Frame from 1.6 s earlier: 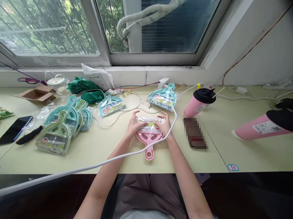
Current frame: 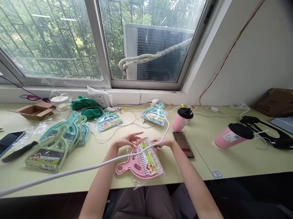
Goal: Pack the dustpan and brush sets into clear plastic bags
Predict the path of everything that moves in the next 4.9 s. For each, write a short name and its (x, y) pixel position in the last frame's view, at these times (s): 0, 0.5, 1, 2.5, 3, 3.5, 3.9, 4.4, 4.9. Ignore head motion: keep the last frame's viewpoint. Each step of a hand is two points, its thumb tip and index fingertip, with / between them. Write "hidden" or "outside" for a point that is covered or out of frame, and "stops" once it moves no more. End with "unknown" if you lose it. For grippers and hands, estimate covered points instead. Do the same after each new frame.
pink dustpan and brush set in clear bag: (143, 162) (151, 113) (153, 116) (150, 120) stops
teal dustpan and brush set: (109, 120) (109, 120) (109, 120) hidden (87, 112) (140, 134) (138, 139) (141, 136) (144, 135)
left hand: (136, 148)/(143, 133) (113, 123)/(112, 119) (117, 125)/(118, 123) unknown
right hand: (149, 147)/(151, 149) (160, 118)/(160, 120) (158, 123)/(158, 121) (150, 133)/(148, 128) (151, 133)/(149, 129) (143, 138)/(141, 133) (136, 145)/(135, 143) (131, 145)/(130, 139) (133, 144)/(131, 144)

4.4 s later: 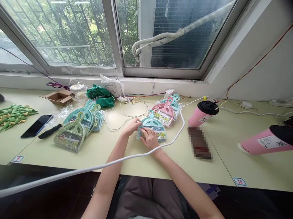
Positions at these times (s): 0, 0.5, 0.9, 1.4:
teal dustpan and brush set: (152, 128) (156, 127) (154, 125) (152, 122)
right hand: (141, 136)/(141, 130) (143, 135)/(141, 135) (145, 134)/(143, 132) (150, 130)/(148, 129)

